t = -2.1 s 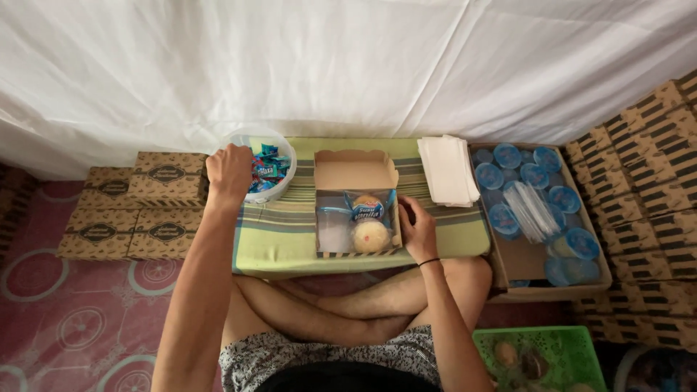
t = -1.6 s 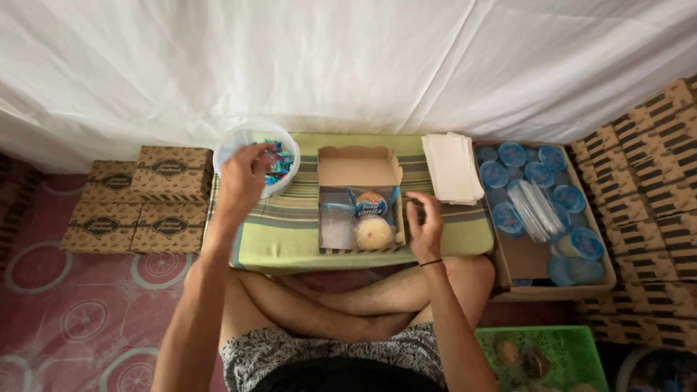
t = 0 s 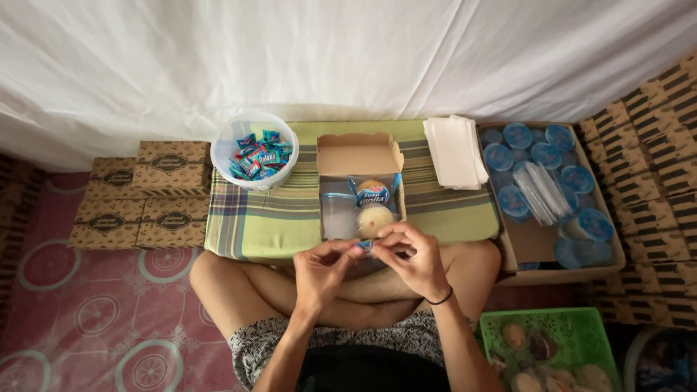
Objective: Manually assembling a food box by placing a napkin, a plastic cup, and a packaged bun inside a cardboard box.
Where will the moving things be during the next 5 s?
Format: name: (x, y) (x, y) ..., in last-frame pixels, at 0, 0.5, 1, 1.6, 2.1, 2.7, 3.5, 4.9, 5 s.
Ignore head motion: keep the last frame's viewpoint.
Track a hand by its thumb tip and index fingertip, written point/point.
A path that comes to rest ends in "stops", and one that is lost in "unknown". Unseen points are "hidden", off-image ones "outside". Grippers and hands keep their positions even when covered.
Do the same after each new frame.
small blue wrapped candy: (365, 246) (363, 247) (365, 248) (364, 250) (361, 249) (341, 210) hidden hidden hidden
left hand: (366, 250)/(361, 242) (367, 253)/(360, 233) (369, 250)/(364, 241) (362, 248)/(360, 240) (371, 256)/(366, 244) (342, 213)/(343, 212) (325, 180)/(329, 176) (317, 179)/(313, 159) (319, 175)/(315, 155)
right hand: (373, 249)/(377, 234) (372, 253)/(373, 236) (372, 246)/(374, 232) (370, 252)/(380, 250) (374, 243)/(381, 242) (381, 225)/(378, 216) (399, 215)/(396, 208) (411, 175)/(413, 162) (413, 170)/(414, 159)

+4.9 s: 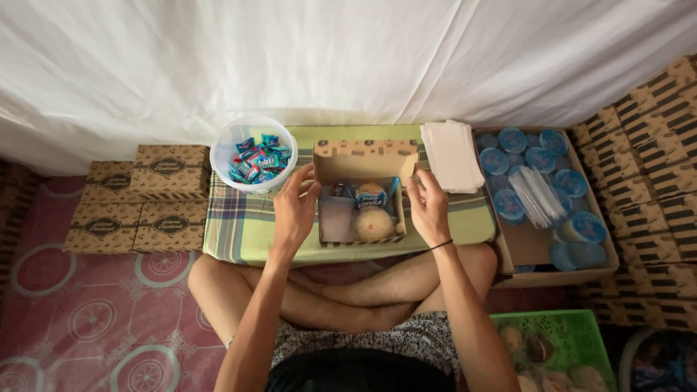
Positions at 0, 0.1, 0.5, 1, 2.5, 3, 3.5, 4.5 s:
printed cardboard food box: (363, 198) (363, 197) (364, 200) (364, 208) stops
left hand: (317, 184)/(313, 165) (319, 180)/(314, 161) (317, 188)/(316, 170) (317, 218)/(326, 195) (331, 250)/(331, 229) (372, 240)/(371, 228) (344, 241)/(349, 230) (360, 237)/(368, 235)
right hand: (409, 181)/(411, 168) (411, 176)/(413, 165) (406, 189)/(414, 172) (408, 219)/(404, 196) (392, 244)/(397, 222) (375, 239)/(375, 221) (388, 241)/(389, 227) (370, 236)/(367, 233)

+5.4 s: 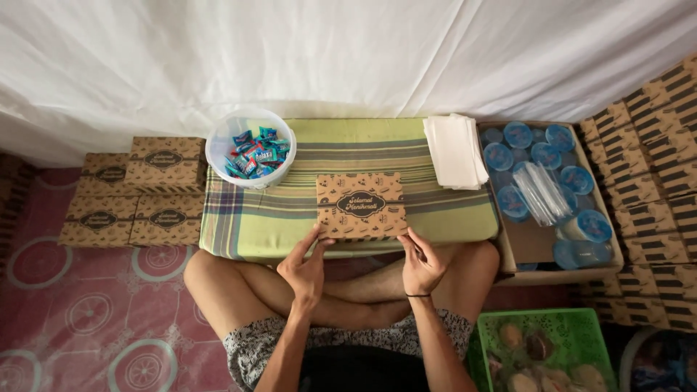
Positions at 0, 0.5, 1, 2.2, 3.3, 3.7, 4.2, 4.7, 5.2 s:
left hand: (329, 237)/(319, 225) (325, 235)/(318, 226) (326, 224)/(290, 192) (352, 165)/(349, 168) (353, 167)/(350, 177) (331, 168)/(339, 178) (317, 168)/(318, 166) (357, 232)/(341, 199) (356, 233)/(366, 229)
right hand: (396, 237)/(406, 229) (397, 236)/(405, 232) (417, 216)/(420, 199) (363, 166)/(365, 160) (371, 171)/(373, 173) (392, 170)/(389, 173) (400, 172)/(400, 163) (391, 224)/(403, 197) (363, 234)/(364, 225)

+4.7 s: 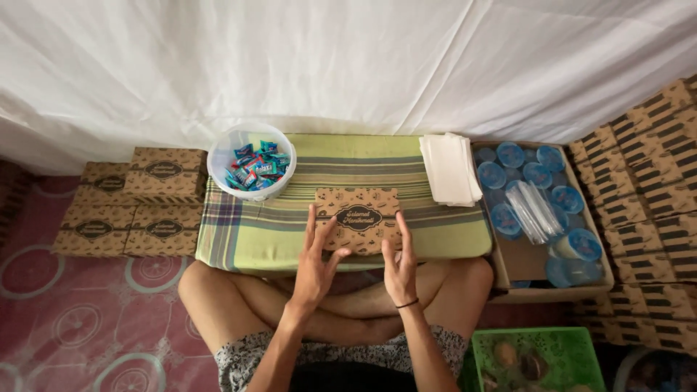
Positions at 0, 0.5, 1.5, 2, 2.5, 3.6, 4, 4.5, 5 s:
printed cardboard food box: (358, 220) (355, 218) (357, 218) (356, 220) (359, 220) (360, 219) (356, 220) (349, 234) (266, 267)
left hand: (352, 247)/(337, 215) (351, 248)/(361, 244) (324, 248)/(324, 239) (325, 249)/(321, 245) (324, 254)/(322, 242) (320, 210)/(318, 197) (332, 230)/(314, 210) (337, 257)/(302, 226) (289, 303)/(263, 281)
right hand: (386, 239)/(398, 213) (358, 249)/(359, 240) (382, 250)/(394, 236) (393, 248)/(393, 241) (398, 248)/(402, 233) (401, 204)/(399, 196) (391, 204)/(394, 197) (393, 228)/(398, 213) (311, 274)/(322, 241)

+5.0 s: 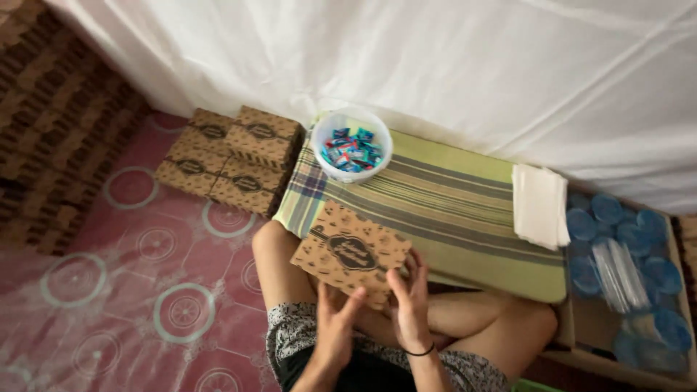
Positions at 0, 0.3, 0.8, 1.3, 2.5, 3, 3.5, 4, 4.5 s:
printed cardboard food box: (352, 254) (243, 224) (179, 192) (162, 164) (195, 118) (221, 120) stops
left hand: (362, 295)/(339, 265) (250, 259)/(240, 239) (182, 207)/(180, 210) (169, 172)/(166, 188) (221, 130)/(176, 133) (220, 140)/(203, 136) (364, 223)/(364, 215) (442, 249)/(450, 227) (445, 247)/(449, 221)
right hand: (391, 275)/(406, 246) (389, 262)/(392, 240) (447, 249)/(452, 232) (448, 251)/(451, 240) (443, 252)/(444, 244) (443, 250)/(443, 241) (447, 251)/(447, 243) (456, 254)/(454, 246) (550, 259)/(587, 246)

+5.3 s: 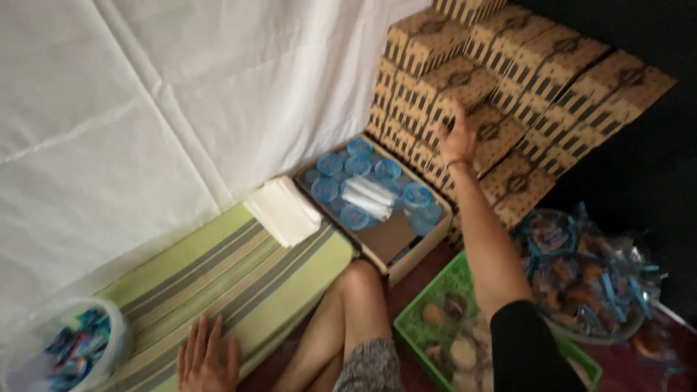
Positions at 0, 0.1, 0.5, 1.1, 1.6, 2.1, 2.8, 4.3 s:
printed cardboard food box: (455, 89) (457, 88) (453, 83) (349, 162) (236, 300) (217, 336) (210, 343) (184, 338)
left hand: (233, 341)/(218, 320) (233, 342)/(219, 322) (235, 341)/(219, 321) (234, 340)/(216, 322) (250, 363)/(191, 339) (242, 384)/(181, 346) outside/(172, 345) (176, 316)/(153, 309)
right hand: (444, 126)/(458, 96) (444, 123)/(456, 102) (447, 117)/(454, 98) (359, 203)/(365, 184) (268, 338)/(261, 326) (263, 366)/(254, 353) (270, 342)/(277, 293) (267, 327)/(255, 315)

